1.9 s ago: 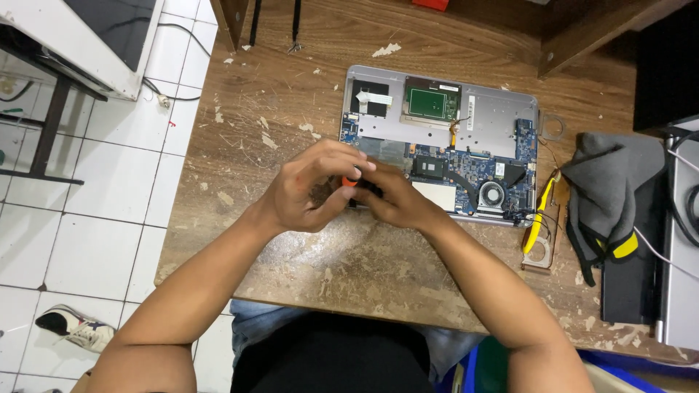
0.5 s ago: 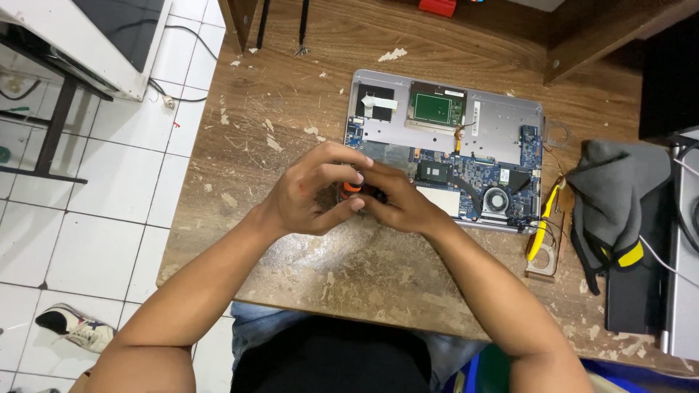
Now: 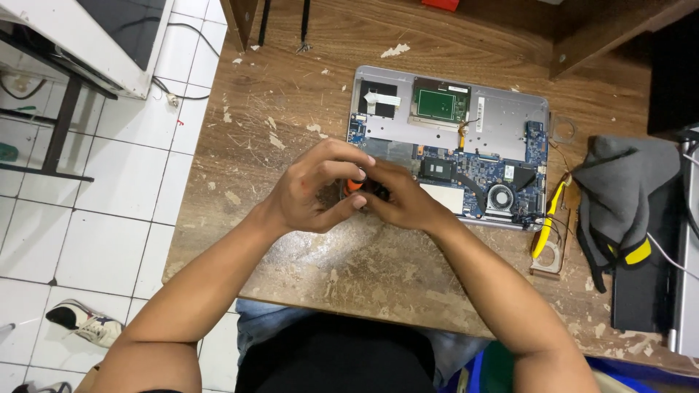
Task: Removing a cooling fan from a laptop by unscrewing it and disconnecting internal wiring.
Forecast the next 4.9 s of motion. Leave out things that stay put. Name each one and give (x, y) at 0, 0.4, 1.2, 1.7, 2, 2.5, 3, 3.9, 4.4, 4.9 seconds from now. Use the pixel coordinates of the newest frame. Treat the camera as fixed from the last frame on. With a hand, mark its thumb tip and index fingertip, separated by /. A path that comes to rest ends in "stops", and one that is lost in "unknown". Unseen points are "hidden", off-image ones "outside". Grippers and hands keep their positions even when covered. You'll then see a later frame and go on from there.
left hand: (366, 200)/(363, 179) (363, 201)/(364, 180) (357, 201)/(367, 176) (356, 195)/(368, 172) (354, 192)/(371, 169) (366, 179)/(372, 160) (356, 179)/(370, 167) (370, 191)/(373, 176) (369, 193)/(369, 172) (368, 191)/(372, 178)
right hand: (355, 197)/(344, 176) (348, 194)/(348, 176) (347, 196)/(340, 177) (352, 190)/(339, 177) (347, 188)/(348, 178) (352, 190)/(341, 167) (352, 191)/(339, 179) (350, 198)/(344, 190) (350, 199)/(345, 181) (348, 203)/(351, 189)

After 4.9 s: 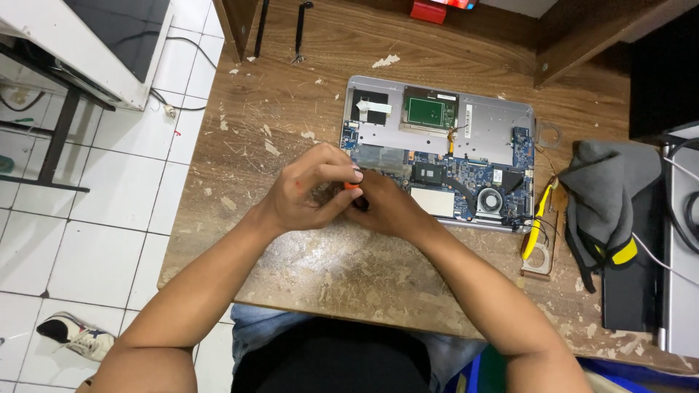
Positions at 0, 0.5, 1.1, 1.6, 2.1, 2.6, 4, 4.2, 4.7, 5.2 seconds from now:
left hand: (359, 193)/(362, 180) (357, 191)/(365, 180) (366, 203)/(367, 194) (365, 202)/(360, 191) (362, 203)/(372, 194) (364, 208)/(364, 195) (353, 191)/(360, 180) (355, 193)/(360, 181) (360, 183)/(365, 170) (358, 182)/(366, 167)

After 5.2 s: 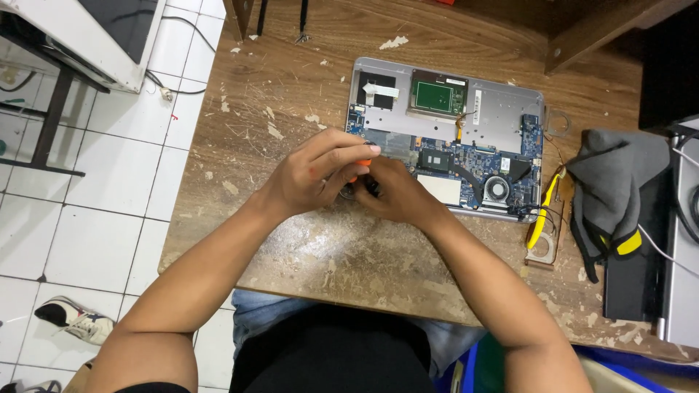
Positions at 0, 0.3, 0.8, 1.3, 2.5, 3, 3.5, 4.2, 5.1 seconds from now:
orange and black screwdriver: (363, 164) (364, 165) (361, 167) (358, 165) (353, 158) (349, 154) (335, 142) stops
left hand: (367, 167)/(376, 151) (368, 168)/(378, 153) (366, 169)/(375, 154) (362, 167)/(368, 154) (355, 161)/(359, 147) (358, 158)/(352, 139) (355, 149)/(338, 94) (352, 148)/(352, 104) (359, 151)/(366, 154)
right hand: (357, 187)/(348, 176) (355, 185)/(347, 175) (352, 189)/(349, 178) (348, 187)/(349, 175) (353, 172)/(346, 160) (357, 167)/(350, 158) (355, 175)/(348, 163) (350, 169)/(348, 169) (364, 149)/(362, 146)

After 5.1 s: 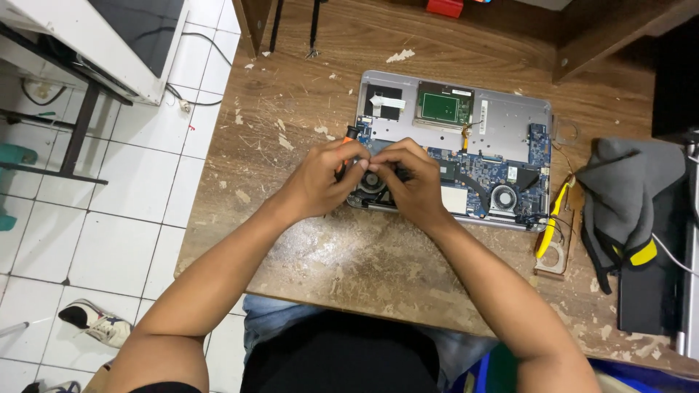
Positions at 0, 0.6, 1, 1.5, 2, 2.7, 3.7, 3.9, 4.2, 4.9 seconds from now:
orange and black screwdriver: (343, 155) (345, 168) (345, 170) (346, 167) (343, 139) (354, 121) stops
left hand: (366, 162)/(373, 164) (367, 159)/(374, 161) (367, 165)/(373, 164) (365, 167)/(375, 162) (355, 160)/(361, 137) (358, 159)/(360, 144) (358, 165)/(359, 162) (359, 169)/(359, 165) (359, 164)/(361, 159) (367, 162)/(364, 160)
right hand: (371, 160)/(369, 157) (371, 159)/(366, 155) (373, 159)/(372, 156) (384, 155)/(382, 158) (395, 136)/(394, 137) (397, 135)/(396, 131) (402, 139)/(395, 134) (402, 140)/(395, 135) (386, 150)/(387, 148) (378, 165)/(382, 163)

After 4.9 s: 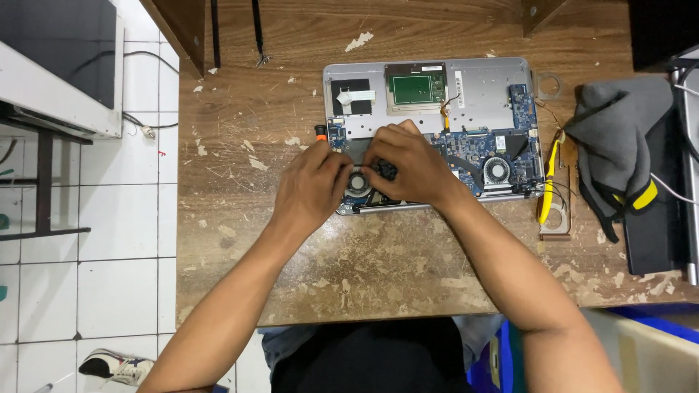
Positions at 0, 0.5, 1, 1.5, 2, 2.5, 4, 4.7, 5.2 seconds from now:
left hand: (350, 167)/(346, 166) (350, 167)/(344, 165) (352, 168)/(347, 168) (353, 169)/(354, 166) (346, 162)/(351, 160) (342, 160)/(349, 159) (340, 159)/(352, 161) (364, 178)/(366, 161) (363, 175)/(364, 160)
right hand: (362, 169)/(366, 166) (361, 172)/(366, 167) (364, 177)/(368, 173) (363, 173)/(362, 168) (363, 171)/(360, 163) (374, 159)/(363, 153) (376, 165)/(366, 154) (370, 172)/(374, 142) (368, 173)/(372, 162)

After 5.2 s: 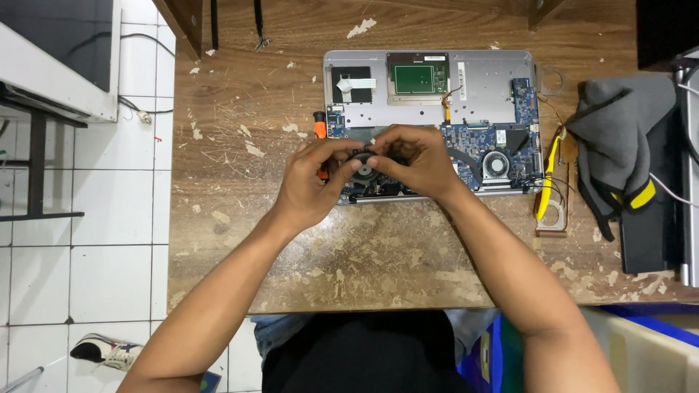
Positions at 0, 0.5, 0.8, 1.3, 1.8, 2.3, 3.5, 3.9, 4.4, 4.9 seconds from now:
laptop cooling fan: (364, 170) (362, 171) (359, 179) (360, 181) (359, 182) (383, 184) (415, 174) (417, 174) (423, 179) (425, 178)
left hand: (360, 163)/(363, 148) (358, 162)/(363, 154) (353, 166)/(358, 163) (355, 167)/(361, 165) (356, 166)/(361, 166) (384, 164)/(390, 165) (420, 157)/(426, 153) (419, 157)/(427, 155) (425, 162)/(429, 159) (429, 163)/(434, 157)
right hand: (366, 161)/(371, 151) (363, 162)/(365, 156) (362, 163)/(363, 164) (362, 163)/(363, 167) (361, 164)/(363, 167) (387, 168)/(388, 168) (429, 173)/(429, 151) (430, 169)/(429, 157) (433, 166)/(429, 159) (435, 166)/(433, 159)

